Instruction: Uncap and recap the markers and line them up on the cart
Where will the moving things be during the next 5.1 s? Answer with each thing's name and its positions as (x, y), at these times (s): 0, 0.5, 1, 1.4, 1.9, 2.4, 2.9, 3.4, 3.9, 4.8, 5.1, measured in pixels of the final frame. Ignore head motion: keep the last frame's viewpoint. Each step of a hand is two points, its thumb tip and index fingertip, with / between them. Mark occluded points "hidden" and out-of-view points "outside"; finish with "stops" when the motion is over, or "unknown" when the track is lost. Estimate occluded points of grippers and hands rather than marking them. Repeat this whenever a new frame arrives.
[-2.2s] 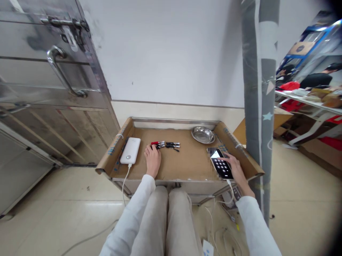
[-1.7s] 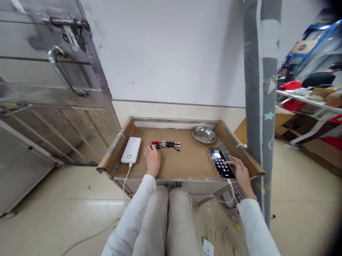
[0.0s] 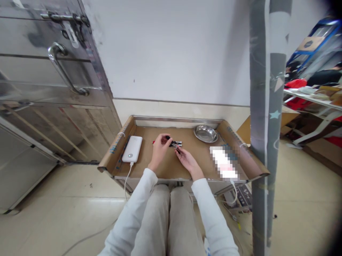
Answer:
black marker: (172, 142) (169, 148) (173, 151) (174, 149) stops
black marker: (160, 144) (160, 144) (160, 144) (160, 144) (160, 144) (160, 144) (160, 146) (172, 152) (170, 150) (174, 151) (174, 151)
left hand: (171, 139)/(169, 136) (168, 147)/(167, 145) (174, 159)/(175, 154) (172, 157)/(174, 157) (170, 150)/(172, 149) (171, 148)/(171, 149) (160, 147)/(158, 146) (175, 150)/(175, 144) (170, 146)/(168, 141) (172, 150)/(174, 149) (173, 152)/(174, 150)
right hand: (179, 148)/(178, 146) (185, 149)/(186, 147) (177, 153)/(174, 152) (178, 152)/(176, 151) (180, 149)/(178, 150) (180, 150)/(178, 150) (182, 150)/(179, 147) (179, 151)/(175, 146) (177, 152)/(174, 147) (178, 152)/(174, 149) (179, 152)/(176, 151)

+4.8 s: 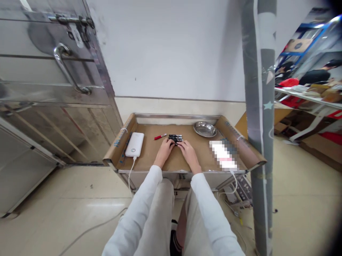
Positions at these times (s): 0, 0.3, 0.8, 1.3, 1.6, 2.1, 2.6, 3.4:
red marker: (161, 137) (161, 137) (161, 137) (158, 138) (174, 141) (176, 143) (173, 143) (177, 147)
left hand: (173, 144)/(175, 144) (174, 146)/(175, 145) (173, 145)/(172, 144) (159, 140)/(158, 140) (170, 142)/(172, 140) (176, 144)/(175, 139) (167, 140)/(168, 136) (175, 149)/(177, 148)
right hand: (179, 146)/(175, 143) (180, 146)/(177, 145) (182, 145)/(181, 145) (184, 146)/(181, 144) (182, 145)/(184, 134) (179, 148)/(176, 145) (179, 146)/(176, 146) (179, 149)/(178, 149)

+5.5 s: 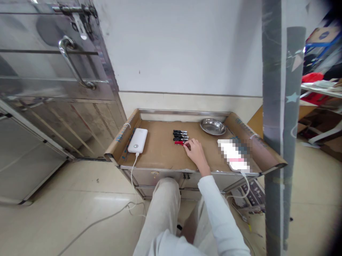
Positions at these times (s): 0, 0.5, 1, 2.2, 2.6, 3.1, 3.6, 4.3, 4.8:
red marker: (181, 143) (179, 144) (178, 141) (182, 142) (182, 140) (182, 142) (179, 139) (164, 135) (164, 135)
right hand: (186, 145)/(185, 146) (176, 145)/(174, 146) (183, 141)/(181, 141) (189, 138)/(187, 136) (186, 139)/(184, 137) (191, 138)/(188, 137) (187, 141)/(183, 133) (187, 142)/(187, 142) (185, 142)/(183, 142)

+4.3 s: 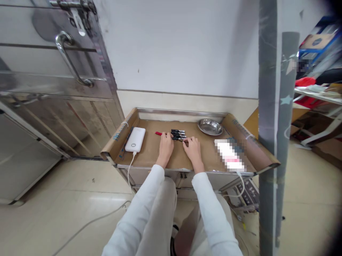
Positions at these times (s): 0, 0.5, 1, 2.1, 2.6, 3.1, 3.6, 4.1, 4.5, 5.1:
black marker: (178, 136) (178, 136) (178, 136) (178, 136) (178, 136) (178, 135) (178, 138) (178, 136) (176, 139) (170, 136)
black marker: (178, 139) (178, 141) (180, 139) (162, 138) stops
left hand: (170, 138)/(172, 137) (178, 142)/(179, 142) (180, 143)/(182, 137) (164, 139)/(166, 135) (170, 138)/(171, 134) (177, 140)/(179, 141) (178, 140)/(181, 138) (177, 138)/(182, 134) (180, 141)/(179, 140) (177, 137)/(177, 135)
right hand: (185, 142)/(184, 141) (182, 142)/(180, 142) (188, 139)/(185, 138) (185, 141)/(181, 136) (184, 141)/(182, 139) (183, 140)/(183, 140) (184, 139)/(181, 140) (184, 139)/(181, 138) (188, 139)/(187, 138) (181, 141)/(179, 131)

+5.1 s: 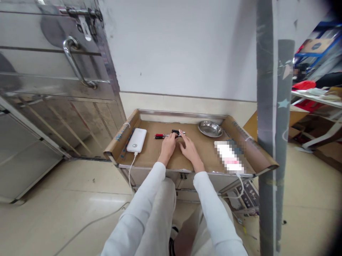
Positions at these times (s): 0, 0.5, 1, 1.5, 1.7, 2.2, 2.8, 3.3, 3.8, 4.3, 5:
black marker: (171, 137) (163, 139) stops
black marker: (178, 134) (178, 134) (179, 135) (179, 136) (179, 137) (178, 141) (164, 140) (160, 141) stops
left hand: (178, 138)/(178, 137) (162, 141)/(165, 138) (176, 139)/(178, 138) (179, 139)/(180, 140) (178, 139)/(182, 136) (181, 143)/(180, 142) (164, 141)/(164, 139) (170, 141)/(171, 138) (177, 138)/(179, 139) (178, 138)/(180, 140) (182, 137)/(184, 132)
right hand: (182, 143)/(180, 132) (182, 140)/(179, 134) (185, 139)/(183, 136) (184, 139)/(182, 140) (184, 139)/(181, 140) (191, 139)/(188, 139) (182, 142)/(178, 134) (181, 138)/(178, 132) (183, 138)/(183, 138) (184, 140)/(183, 140) (188, 140)/(187, 139)

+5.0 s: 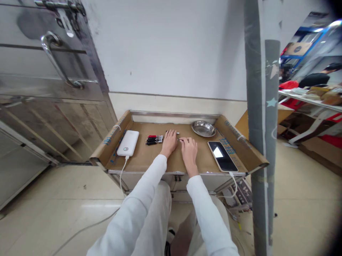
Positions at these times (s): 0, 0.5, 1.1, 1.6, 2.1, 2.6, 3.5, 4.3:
black marker: (173, 133) (172, 141) (157, 144) (168, 144) (168, 145) (167, 145) (174, 138) (174, 138)
left hand: (175, 138)/(177, 133) (173, 142)/(173, 141) (158, 145)/(159, 143) (171, 147)/(173, 148) (170, 147)/(172, 148) (165, 148)/(164, 146) (169, 136)/(171, 133) (166, 140)/(171, 138)
right hand: (182, 141)/(180, 140) (181, 142)/(180, 141) (178, 147)/(176, 141) (179, 147)/(175, 143) (179, 147)/(175, 143) (177, 146)/(173, 140) (178, 142)/(174, 140) (179, 142)/(178, 140)

